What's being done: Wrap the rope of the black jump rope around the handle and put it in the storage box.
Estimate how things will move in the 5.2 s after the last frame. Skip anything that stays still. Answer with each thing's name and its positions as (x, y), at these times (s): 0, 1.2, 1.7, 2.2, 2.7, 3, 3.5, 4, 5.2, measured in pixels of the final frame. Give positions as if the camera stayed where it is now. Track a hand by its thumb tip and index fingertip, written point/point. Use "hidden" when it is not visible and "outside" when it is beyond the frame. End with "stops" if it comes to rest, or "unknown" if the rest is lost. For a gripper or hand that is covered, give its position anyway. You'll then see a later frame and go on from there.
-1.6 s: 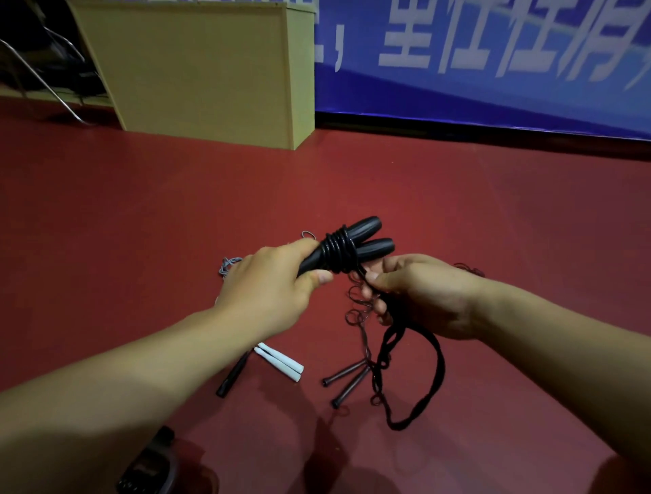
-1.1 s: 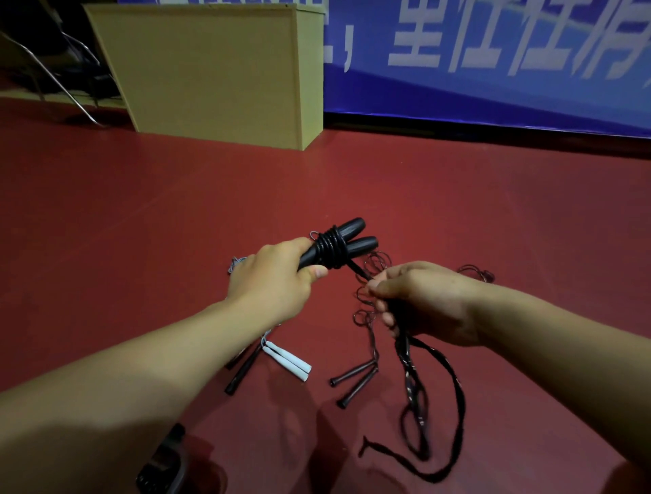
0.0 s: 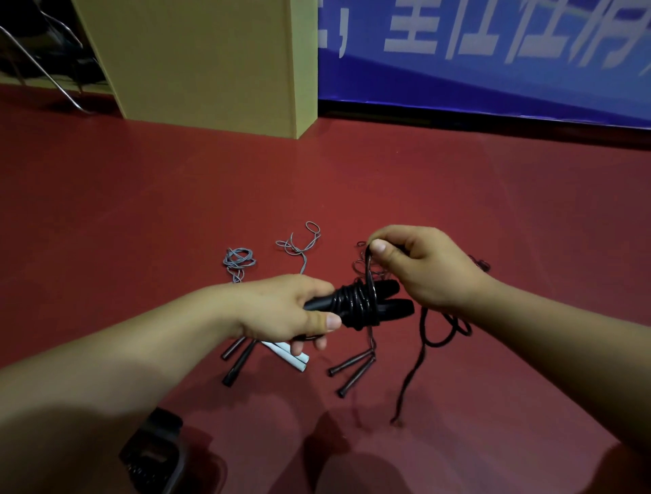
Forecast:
black jump rope with thick handles: (357, 305) (315, 242) (309, 243) (332, 271) (363, 300) (373, 326) (389, 333) (373, 260) (308, 237)
left hand: (340, 320)/(333, 323) (303, 256)/(306, 262) (297, 255)/(297, 266) (322, 284)/(316, 293) (344, 319)/(340, 318) (348, 341)/(342, 340) (360, 351)/(351, 351) (353, 286)/(359, 276) (296, 251)/(298, 255)
right hand: (372, 241)/(367, 256) (352, 282)/(353, 292) (364, 279)/(370, 291) (369, 255)/(369, 263) (378, 269)/(385, 263) (386, 292)/(380, 270) (382, 274)/(368, 269) (385, 293)/(392, 298) (371, 253)/(366, 282)

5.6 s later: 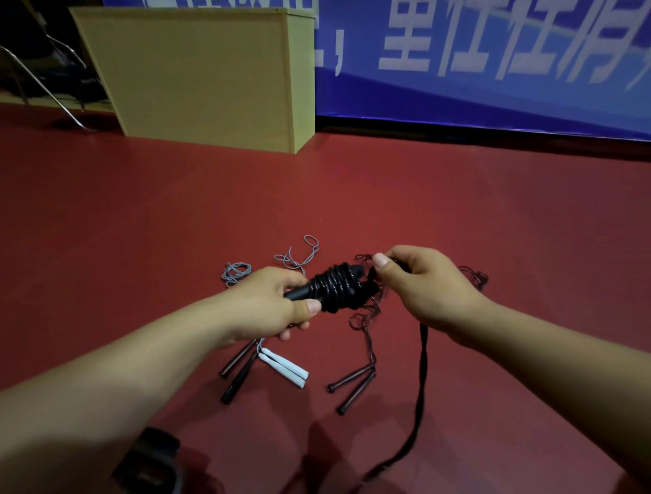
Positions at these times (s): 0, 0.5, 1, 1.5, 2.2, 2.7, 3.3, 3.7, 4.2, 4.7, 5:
black jump rope with thick handles: (338, 288) (376, 312) (382, 239) (334, 248) (315, 276) (373, 323) (404, 266) (336, 254) (353, 300) (397, 336) (395, 322)
left hand: (318, 304)/(317, 309) (352, 334)/(344, 337) (365, 281)/(380, 277) (327, 272)/(319, 288) (302, 296)/(287, 299) (344, 338)/(336, 330) (370, 303)/(369, 300) (322, 271)/(312, 279) (342, 318)/(323, 314) (359, 333)/(362, 330) (352, 324)/(353, 328)
right hand: (375, 252)/(384, 279) (389, 256)/(400, 267) (365, 263)/(351, 270) (328, 302)/(324, 314) (322, 306)/(336, 325) (366, 261)/(373, 274) (381, 281)/(392, 282) (341, 302)/(356, 318) (361, 281)/(364, 283) (375, 283)/(397, 282) (397, 267)/(410, 265)

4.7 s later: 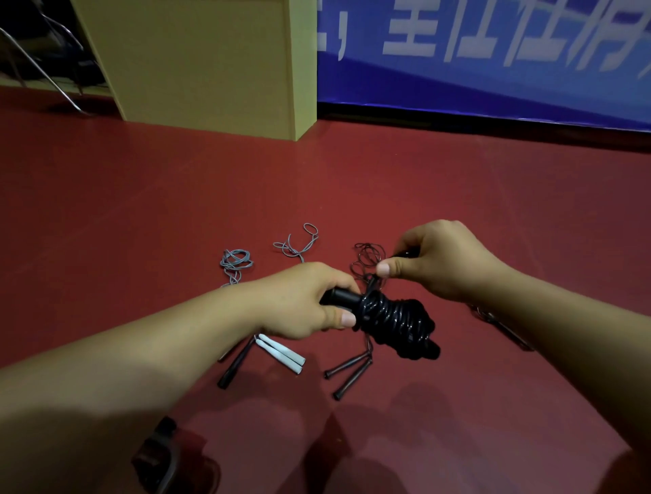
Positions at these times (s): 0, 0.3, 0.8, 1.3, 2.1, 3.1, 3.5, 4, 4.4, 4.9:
black jump rope with thick handles: (393, 321) (391, 307) (437, 296) (355, 220) (346, 279) (371, 272) (327, 278) (322, 284) (319, 283) (320, 300)
left hand: (354, 317)/(357, 314) (348, 308)/(348, 312) (385, 303)/(387, 309) (331, 237)/(332, 252) (338, 285)/(322, 279) (349, 236)/(359, 236) (316, 232)/(333, 232) (343, 220)/(351, 251) (363, 213)/(366, 239) (374, 264)/(366, 250)
right hand: (372, 267)/(394, 267) (394, 251)/(408, 249) (399, 251)/(412, 254) (355, 275)/(357, 287) (349, 283)/(371, 283) (373, 212)/(389, 230) (345, 232)/(367, 247) (346, 233)/(352, 245) (344, 219)/(347, 244) (367, 222)/(371, 238)

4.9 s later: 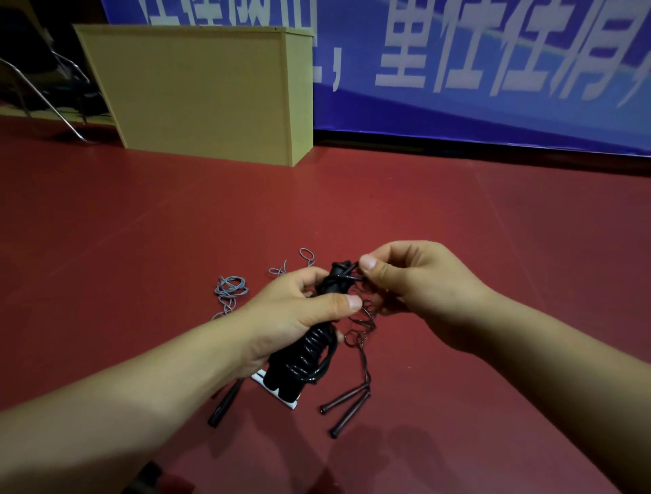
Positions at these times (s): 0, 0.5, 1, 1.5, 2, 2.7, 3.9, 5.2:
black jump rope with thick handles: (310, 341) (318, 339) (317, 337) (312, 330) (326, 320) (330, 344) (326, 353) outside
left hand: (364, 304)/(357, 288) (362, 315)/(351, 291) (341, 266)/(356, 275) (324, 273)/(321, 289) (337, 279)/(333, 296) (361, 295)/(350, 300) (366, 306)/(330, 328) outside
right hand: (357, 260)/(361, 277) (358, 280)/(366, 289) (357, 266)/(373, 278) (349, 262)/(342, 278) (353, 255)/(362, 271) (355, 267)/(346, 276) (353, 289)/(354, 296) outside

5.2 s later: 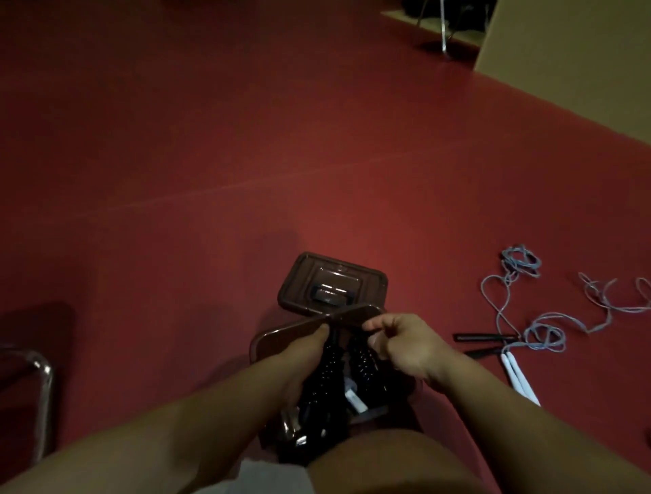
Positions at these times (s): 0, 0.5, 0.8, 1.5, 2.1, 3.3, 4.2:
black jump rope with thick handles: (323, 392) (311, 359) (312, 365) hidden hidden hidden hidden
left hand: (328, 325)/(345, 355) (330, 366)/(317, 366) (431, 346)/(403, 337) outside outside outside outside
right hand: (373, 341)/(363, 333) (373, 352)/(370, 353) (480, 342)/(478, 341) outside outside outside outside

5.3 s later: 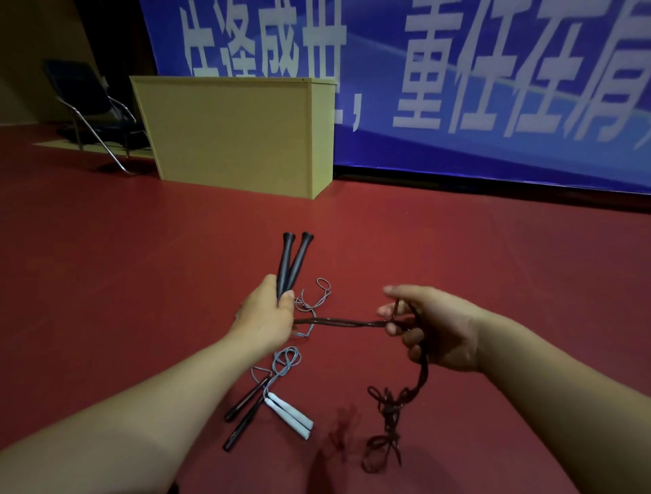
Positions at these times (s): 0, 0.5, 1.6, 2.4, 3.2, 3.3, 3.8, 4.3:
black jump rope with slim handles and thin cord: (289, 280) (328, 315) (363, 368) (338, 320) (350, 333) (346, 323) (332, 292) (295, 292)
left hand: (290, 287)/(285, 294) (328, 321)/(321, 334) (360, 397)/(365, 400) (345, 343)/(345, 341) (359, 360)/(356, 363) (357, 349)/(355, 350) (343, 299)/(345, 309) (301, 296)/(302, 312)
right hand: (380, 295)/(381, 315) (401, 280)/(408, 289) (394, 294)/(398, 290) (373, 284)/(363, 319) (373, 282)/(367, 310) (378, 295)/(369, 311) (374, 315)/(392, 349) (364, 339)/(381, 350)

